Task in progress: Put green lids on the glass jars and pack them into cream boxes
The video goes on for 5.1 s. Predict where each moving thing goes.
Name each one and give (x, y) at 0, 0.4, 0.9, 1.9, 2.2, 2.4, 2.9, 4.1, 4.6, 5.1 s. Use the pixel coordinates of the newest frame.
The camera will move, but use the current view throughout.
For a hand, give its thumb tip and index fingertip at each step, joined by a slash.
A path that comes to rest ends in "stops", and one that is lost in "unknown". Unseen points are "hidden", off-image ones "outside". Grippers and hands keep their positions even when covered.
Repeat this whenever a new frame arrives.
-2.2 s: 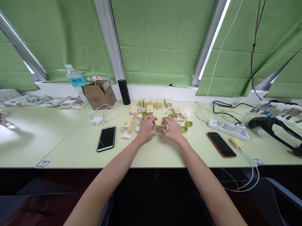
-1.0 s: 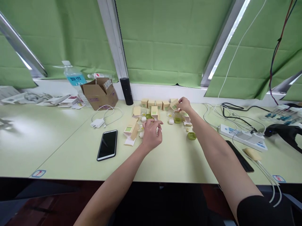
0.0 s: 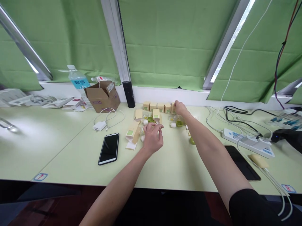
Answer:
green lid: (151, 120) (151, 120) (151, 120) (151, 120) (151, 120) (151, 120) hidden (161, 119) stops
green lid: (192, 141) (192, 141) (192, 141) (192, 141) (192, 141) (192, 141) hidden hidden hidden (180, 125)
left hand: (159, 134)/(163, 129) (159, 134)/(164, 128) (156, 131)/(160, 126) (141, 128)/(143, 124) (143, 126)/(145, 122) (150, 124)/(152, 122) (159, 129)/(163, 128) (167, 128)/(165, 118) (166, 127)/(165, 117) (164, 126)/(164, 117)
right hand: (176, 111)/(175, 106) (175, 111)/(172, 107) (186, 111)/(182, 108) (168, 143)/(167, 143) (168, 143)/(167, 143) (168, 143)/(167, 143) (183, 136)/(182, 135) (189, 134)/(186, 131) (187, 131)/(184, 130) (177, 127)/(176, 127)

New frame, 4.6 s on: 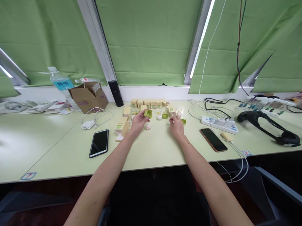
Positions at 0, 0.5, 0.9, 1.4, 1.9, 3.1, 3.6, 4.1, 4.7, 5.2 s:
green lid: (148, 114) (148, 114) (149, 112) (152, 119) (155, 120) stops
green lid: hidden (165, 116) (165, 116) (155, 119) (156, 120) (154, 121) (155, 121) hidden hidden hidden
left hand: (150, 117)/(149, 110) (148, 116)/(149, 110) (151, 115)/(149, 108) (155, 123)/(153, 115) (156, 125)/(155, 117) (156, 126)/(156, 119) (157, 126)/(156, 118) (155, 124)/(153, 116) (153, 120)/(151, 124) (150, 118)/(153, 117)
right hand: (171, 121)/(169, 121) (162, 118)/(162, 119) (160, 118)/(161, 119) (158, 120)/(159, 118) (159, 121)/(156, 121) (158, 123)/(153, 125) (159, 124)/(154, 120) (156, 125)/(156, 114) stops

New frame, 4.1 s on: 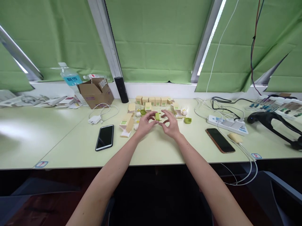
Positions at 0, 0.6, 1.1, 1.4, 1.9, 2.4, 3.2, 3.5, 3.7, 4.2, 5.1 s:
green lid: (158, 117) (158, 118) (159, 117) (158, 119) (157, 119) (154, 116) (142, 110) (145, 111) (150, 114) (154, 116) (157, 117)
small white jar: hidden hidden hidden hidden hidden hidden (153, 124) (161, 118) (164, 117) (161, 117) (160, 120)
left hand: (159, 121)/(157, 113) (158, 117)/(155, 121) (155, 115)/(157, 114) (155, 116)/(158, 117) (155, 116)/(157, 117) (151, 114)/(154, 113) (136, 106)/(141, 109) (142, 108)/(145, 110) (148, 111)/(150, 111) (155, 114)/(153, 112) (158, 119)/(159, 115)
right hand: (160, 122)/(160, 112) (158, 123)/(158, 115) (159, 122)/(158, 112) (158, 122)/(157, 120) (158, 122)/(155, 120) (158, 122)/(157, 118) (154, 132)/(150, 126) (159, 122)/(159, 117) (162, 117)/(164, 114) (159, 118)/(161, 117) (157, 122)/(159, 119)

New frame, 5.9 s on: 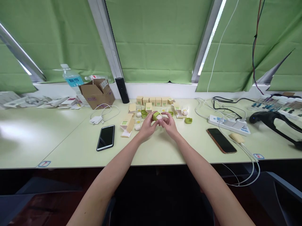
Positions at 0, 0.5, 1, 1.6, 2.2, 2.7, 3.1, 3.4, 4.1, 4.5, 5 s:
right hand: (158, 120)/(161, 115) (160, 124)/(156, 119) stops

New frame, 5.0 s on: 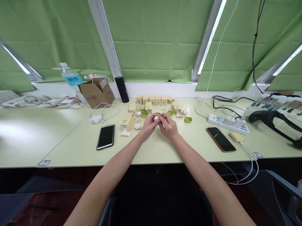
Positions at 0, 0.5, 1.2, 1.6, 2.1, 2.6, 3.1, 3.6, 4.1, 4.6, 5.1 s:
green lid: (155, 117) (155, 117) (156, 115) (155, 113) (150, 111) (135, 105) (140, 107) (146, 109) (151, 111) (157, 116) (158, 117)
small white jar: (156, 118) (156, 118) (158, 117) (156, 115) (151, 113) (136, 106) (141, 107) (147, 110) (153, 114) (158, 119) hidden
clear glass jar: hidden hidden hidden hidden hidden (145, 122) (150, 123) (159, 120) (161, 118) (161, 121) (159, 122)
left hand: (161, 120)/(160, 115) (161, 120)/(160, 114) (157, 117)/(157, 112) (154, 116)/(154, 110) (149, 114)/(148, 109) (134, 107)/(134, 104) (138, 108)/(138, 104) (144, 110)/(145, 106) (152, 115)/(151, 108) (159, 121)/(157, 112) (159, 121)/(158, 113)
right hand: (160, 121)/(157, 116) (160, 121)/(156, 115) (160, 120)/(159, 112) (162, 118)/(161, 111) (165, 121)/(166, 114) (163, 122)/(161, 120) (151, 127)/(151, 123) (158, 121)/(161, 117) (164, 115)/(163, 114) (162, 116)/(161, 116) (162, 117)/(160, 116)

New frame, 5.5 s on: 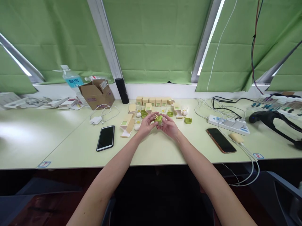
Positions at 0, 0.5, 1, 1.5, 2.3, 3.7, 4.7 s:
green lid: (159, 119) (160, 117) (159, 118) (159, 122) (163, 127) (162, 127) (145, 111)
clear glass jar: (159, 123) (161, 120) (160, 119) (159, 124) (162, 128) (162, 129) hidden
open cream box: (170, 101) (170, 101) (170, 101) (170, 101) (170, 100) (189, 77) (150, 104)
open cream box: (178, 110) (178, 110) (178, 110) hidden hidden (174, 104) (175, 109)
left hand: (159, 122)/(159, 113) (161, 122)/(158, 114) (158, 120)/(156, 116) (158, 125)/(158, 120) (161, 131)/(162, 127) (161, 131)/(162, 126) (153, 115)/(147, 106)
right hand: (162, 119)/(160, 116) (160, 118)/(162, 115) (162, 118)/(161, 115) (169, 110)/(166, 108) (167, 108)/(168, 106) (179, 95)/(181, 85) (158, 127)/(150, 118)

